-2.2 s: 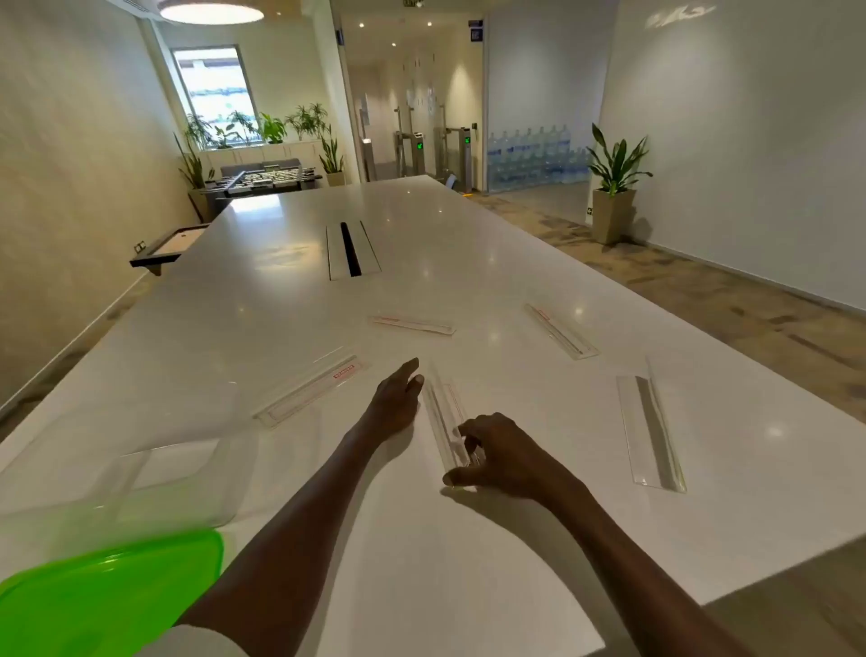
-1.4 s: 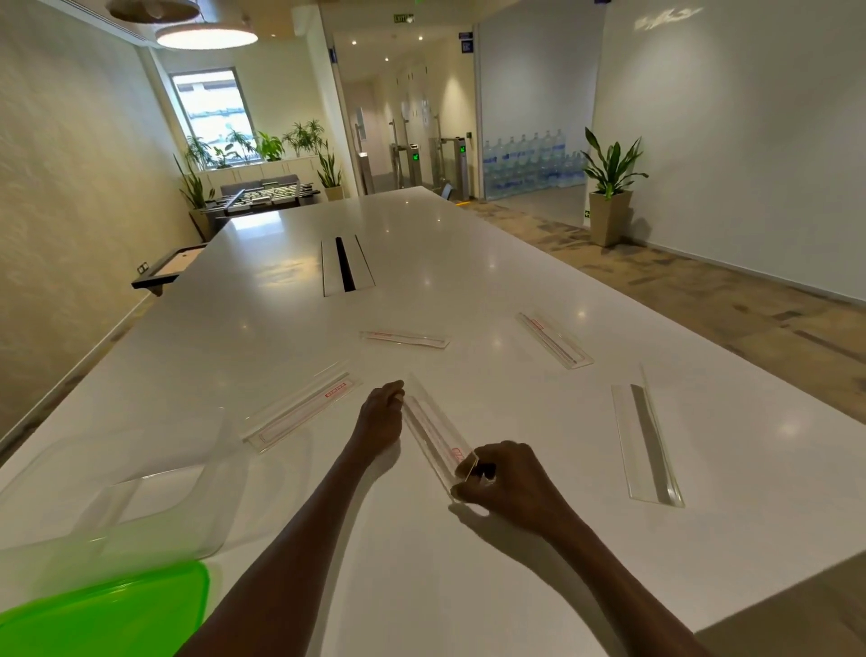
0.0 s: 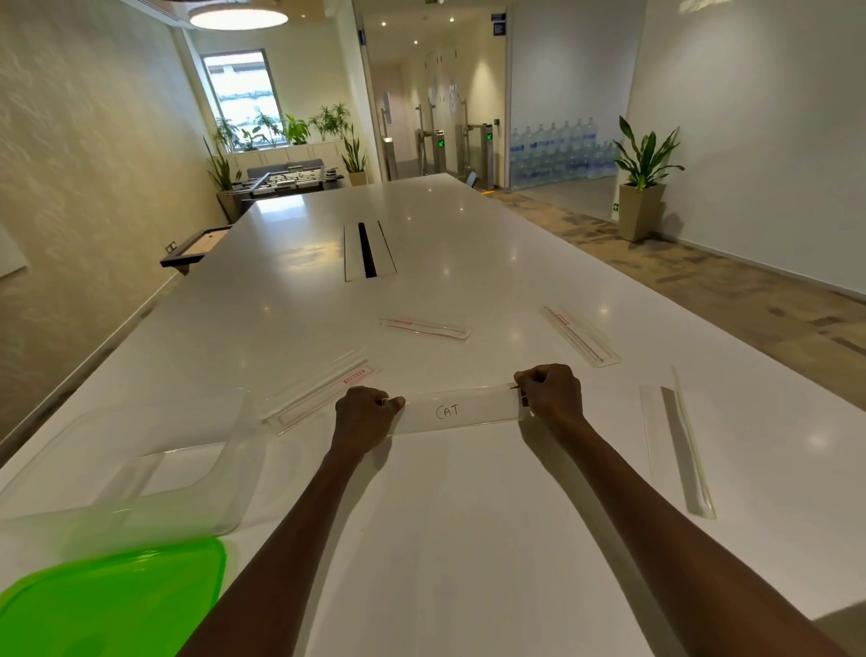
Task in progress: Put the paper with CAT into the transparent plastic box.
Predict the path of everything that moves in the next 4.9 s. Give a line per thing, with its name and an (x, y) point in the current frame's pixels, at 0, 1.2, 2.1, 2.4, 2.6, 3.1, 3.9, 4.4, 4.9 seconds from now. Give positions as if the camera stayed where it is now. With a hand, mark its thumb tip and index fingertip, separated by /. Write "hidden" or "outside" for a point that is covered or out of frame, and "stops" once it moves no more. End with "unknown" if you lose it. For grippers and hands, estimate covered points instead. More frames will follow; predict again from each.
clear sign holder with CAT paper: (457, 409) (454, 408) (406, 363) (328, 358) (256, 365) (113, 419) (119, 482) (129, 499) (139, 514)
left hand: (400, 398)/(392, 419) (406, 415)/(405, 388) (348, 374)/(350, 348) (261, 366)/(271, 338) (187, 376)/(199, 344) (40, 431)/(61, 397) (52, 503)/(83, 466) unknown
right hand: (517, 374)/(517, 383) (510, 410)/(498, 387) (470, 362)/(465, 334) (400, 354)/(397, 325) (333, 360)/(332, 327) (193, 409)/(199, 372) (190, 479)/(198, 451) unknown

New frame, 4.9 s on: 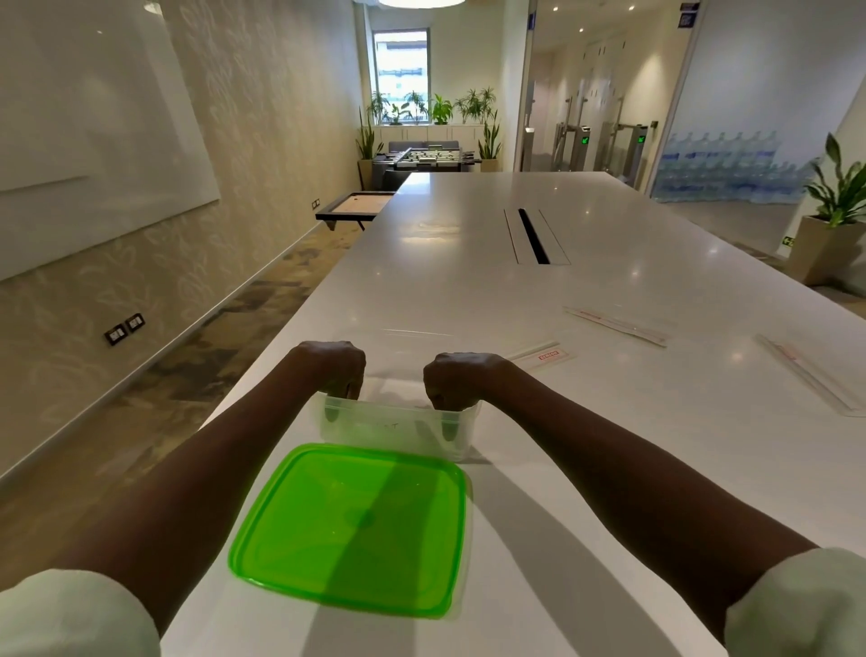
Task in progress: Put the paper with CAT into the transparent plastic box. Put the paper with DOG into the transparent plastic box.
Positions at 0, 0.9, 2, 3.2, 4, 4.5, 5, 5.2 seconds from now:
clear sign holder with DOG paper: (533, 359) (533, 359) (533, 359) (574, 353) (605, 382) (616, 377) (608, 376) (605, 376)
left hand: (346, 382)/(344, 381) (512, 277)/(509, 277) (511, 337)/(512, 338) (563, 361)/(543, 348) (600, 367)/(582, 358) (567, 347)/(564, 336) (558, 376)/(569, 364) (555, 374)/(566, 360)
right hand: (448, 388)/(457, 401) (559, 322)/(561, 318) (600, 337)/(597, 338) (585, 366)/(582, 369) (569, 358)/(589, 359) (584, 369)/(570, 352) (588, 379)/(562, 363) (585, 379)/(563, 363)

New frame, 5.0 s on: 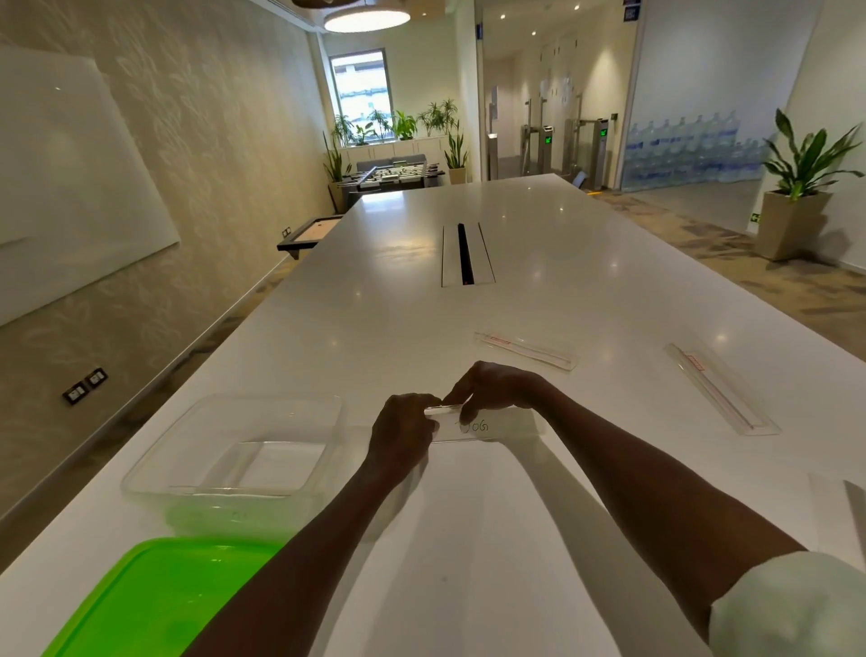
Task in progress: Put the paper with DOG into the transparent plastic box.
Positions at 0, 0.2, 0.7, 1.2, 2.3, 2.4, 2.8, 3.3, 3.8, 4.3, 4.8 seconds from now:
clear sign holder with DOG paper: (476, 424) (476, 423) (475, 421) (472, 421) (434, 364) (414, 361) (304, 379) (246, 424) (264, 452) (268, 460) (262, 462)
left hand: (432, 426)/(446, 410) (431, 424)/(445, 405) (431, 426)/(428, 385) (416, 430)/(420, 427) (367, 370)/(377, 343) (345, 365)/(356, 337) (235, 381)/(254, 349) (188, 421)/(207, 391) (215, 450)/(233, 422) (219, 465)/(235, 437) (242, 428)/(239, 407)
right hand: (467, 424)/(446, 406) (467, 423)/(447, 407) (504, 418)/(494, 381) (525, 420)/(518, 403) (494, 369)/(494, 343) (476, 363)/(475, 337) (363, 384)/(369, 354) (292, 433)/(307, 403) (306, 462)/(312, 427) (311, 464)/(312, 435) (294, 438)/(304, 415)

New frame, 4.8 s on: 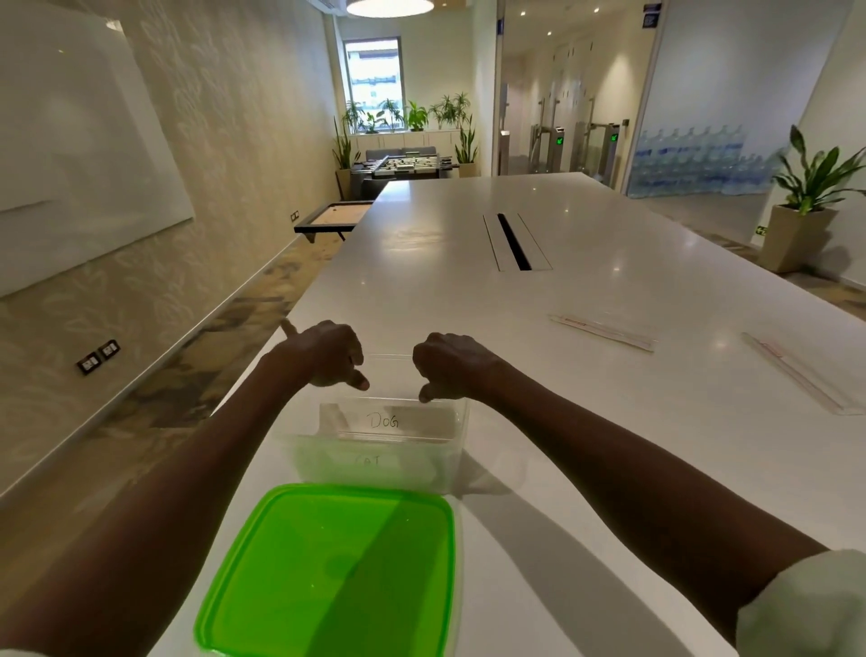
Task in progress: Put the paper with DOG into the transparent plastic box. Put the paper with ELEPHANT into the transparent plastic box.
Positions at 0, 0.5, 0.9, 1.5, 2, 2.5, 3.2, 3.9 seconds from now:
clear sign holder with ELEPHANT paper: (602, 332) (602, 332) (602, 332) (602, 332) (602, 332) (601, 329) (602, 330) (599, 349)
left hand: (370, 385)/(359, 365) (470, 349)/(463, 322) (557, 347)/(550, 346) (595, 332)/(591, 331) (563, 325)/(558, 322) (556, 319)/(550, 311) (546, 328)/(566, 325) (561, 332)/(549, 332)
right hand: (422, 396)/(429, 375) (498, 362)/(503, 348) (580, 371)/(589, 364) (687, 365)/(687, 363) (667, 344)/(678, 344) (657, 347)/(664, 337) (661, 341)/(657, 342) (661, 345)/(662, 338)

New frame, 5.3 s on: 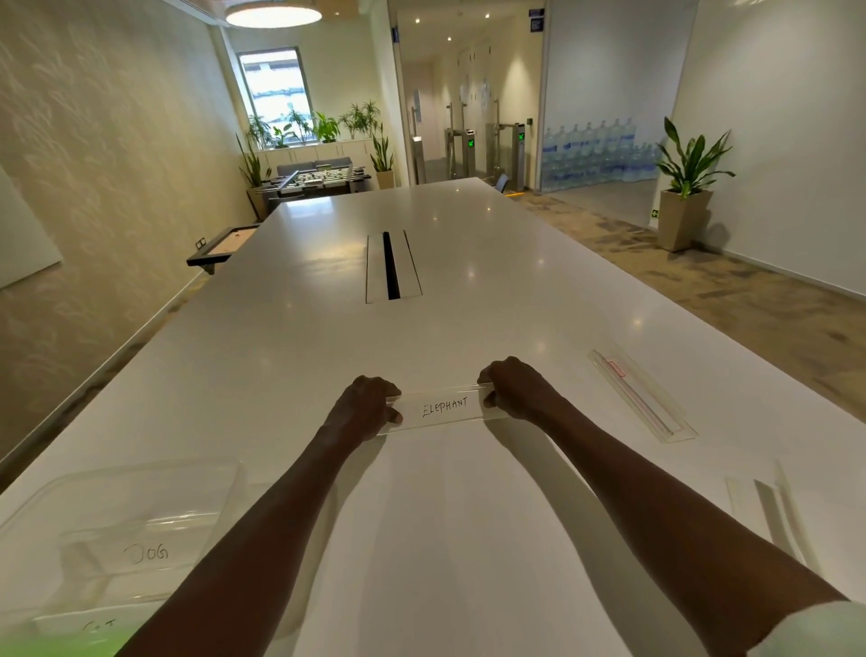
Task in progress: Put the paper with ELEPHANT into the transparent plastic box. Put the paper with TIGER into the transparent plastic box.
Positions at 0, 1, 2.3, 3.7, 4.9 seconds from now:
clear sign holder with ELEPHANT paper: (440, 406) (394, 385) (89, 513) (109, 611) hidden
left hand: (396, 418)/(398, 398) (338, 399)/(340, 371) outside/(26, 492) (26, 589)/(52, 577) (323, 421)/(341, 419)
right hand: (498, 403)/(485, 391) (461, 383)/(453, 368) (169, 505)/(174, 465) (175, 573)/(191, 562) (444, 448)/(437, 460)

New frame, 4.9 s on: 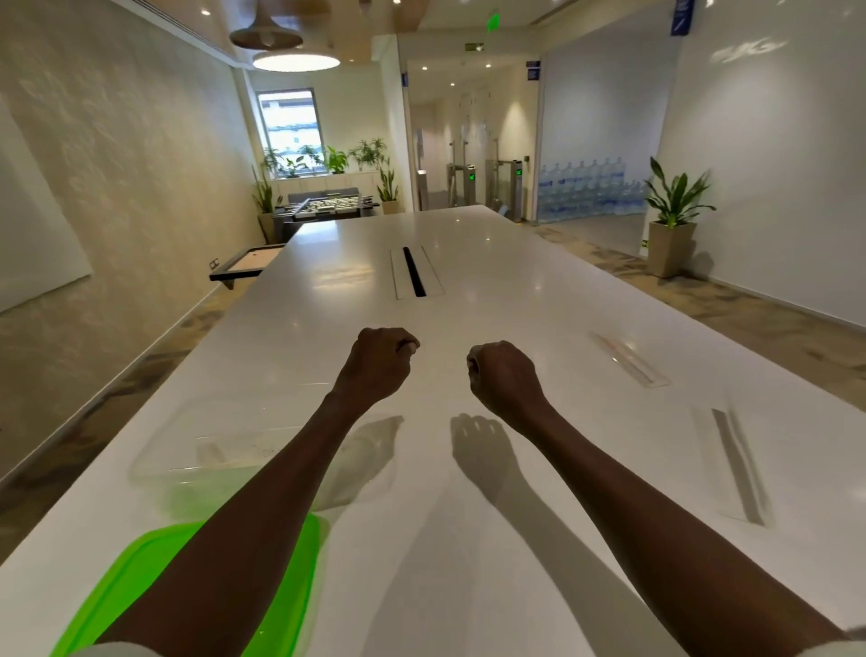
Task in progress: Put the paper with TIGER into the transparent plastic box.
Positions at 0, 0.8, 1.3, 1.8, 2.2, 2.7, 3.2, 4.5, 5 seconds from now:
clear sign holder with TIGER paper: (735, 461) (735, 461) (735, 461) (756, 457) (756, 447) (721, 418) (688, 423) stops
left hand: (407, 345)/(416, 347) (607, 381)/(599, 387) (747, 418)/(703, 423) (771, 477)/(743, 488) (740, 452)/(728, 464) (663, 432)/(663, 442) (628, 419)/(622, 387) (622, 419)/(625, 397) (625, 418)/(628, 399)
right hand: (489, 366)/(483, 377) (685, 391)/(682, 393) (748, 389)/(734, 373) (723, 401)/(720, 407) (689, 406)/(709, 415) (678, 428)/(660, 377) (670, 444)/(643, 394) (737, 455)/(722, 427) (741, 452)/(729, 432)

